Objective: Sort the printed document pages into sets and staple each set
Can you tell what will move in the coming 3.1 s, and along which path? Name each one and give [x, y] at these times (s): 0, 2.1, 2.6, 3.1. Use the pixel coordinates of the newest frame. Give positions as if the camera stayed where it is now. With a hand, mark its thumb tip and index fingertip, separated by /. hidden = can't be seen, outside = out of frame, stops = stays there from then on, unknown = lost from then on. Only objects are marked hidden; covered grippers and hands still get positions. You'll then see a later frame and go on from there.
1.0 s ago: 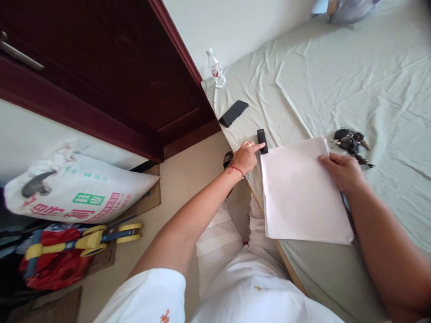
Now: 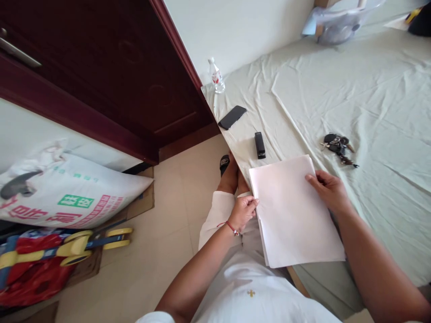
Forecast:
right hand: [304, 178]/[308, 182] [335, 243]/[332, 244] [346, 228]/[337, 228] [327, 179]/[313, 177]

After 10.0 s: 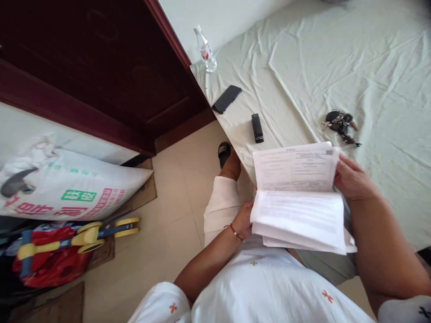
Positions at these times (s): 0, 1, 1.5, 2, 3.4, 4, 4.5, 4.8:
stack of white printed pages: [298, 194] [296, 196] [294, 196] [285, 197] [288, 209] [299, 192] [298, 181] [297, 176]
left hand: [270, 206]/[267, 213] [268, 206]/[265, 218] [264, 196]/[264, 192] [263, 172]/[266, 171] [258, 166]/[258, 157] [260, 153]/[262, 154] [255, 144]/[255, 140] [254, 140]/[259, 141]
right hand: [330, 158]/[321, 157] [313, 164]/[317, 167] unknown

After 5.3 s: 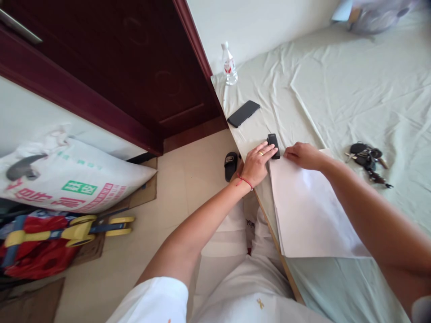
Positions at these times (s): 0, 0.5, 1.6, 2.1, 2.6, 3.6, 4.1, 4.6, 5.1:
stack of white printed pages: [316, 205] [316, 202] [317, 246] [315, 243] [315, 245] [314, 247] [315, 244] stops
left hand: [263, 159]/[280, 149] [262, 160]/[280, 154] [276, 184]/[275, 189] stops
right hand: [285, 154]/[286, 159] [285, 154]/[285, 159] [291, 186]/[290, 187] [291, 184]/[289, 186] [291, 184]/[289, 188] [293, 183]/[288, 186] stops

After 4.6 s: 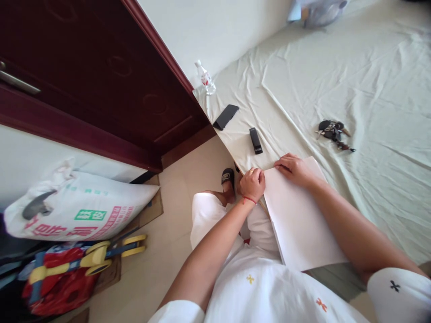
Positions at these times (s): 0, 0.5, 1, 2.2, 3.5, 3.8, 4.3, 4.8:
left hand: [261, 172]/[262, 176] [262, 172]/[262, 174] [263, 172]/[263, 174] [259, 265]/[253, 272] [234, 235]/[241, 233] [247, 242]/[253, 237] [191, 208]/[188, 200] [189, 204]/[186, 205]

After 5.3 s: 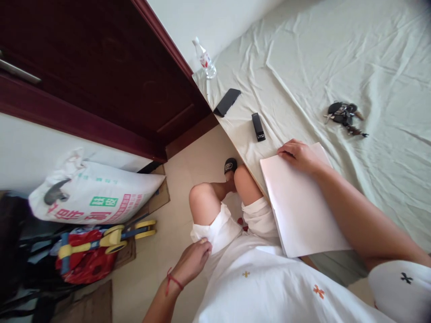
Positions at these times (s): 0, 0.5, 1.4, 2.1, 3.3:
stack of white printed pages: [305, 201] [303, 200] [296, 193] [293, 180] [296, 180]
left hand: [208, 248]/[210, 258] [237, 236]/[239, 243] [273, 198]/[272, 203] [271, 187]/[268, 199] [274, 184]/[268, 195]
right hand: [280, 153]/[276, 156] [279, 153]/[276, 156] [282, 142]/[277, 138] [318, 156]/[312, 154] [317, 156]/[319, 157]

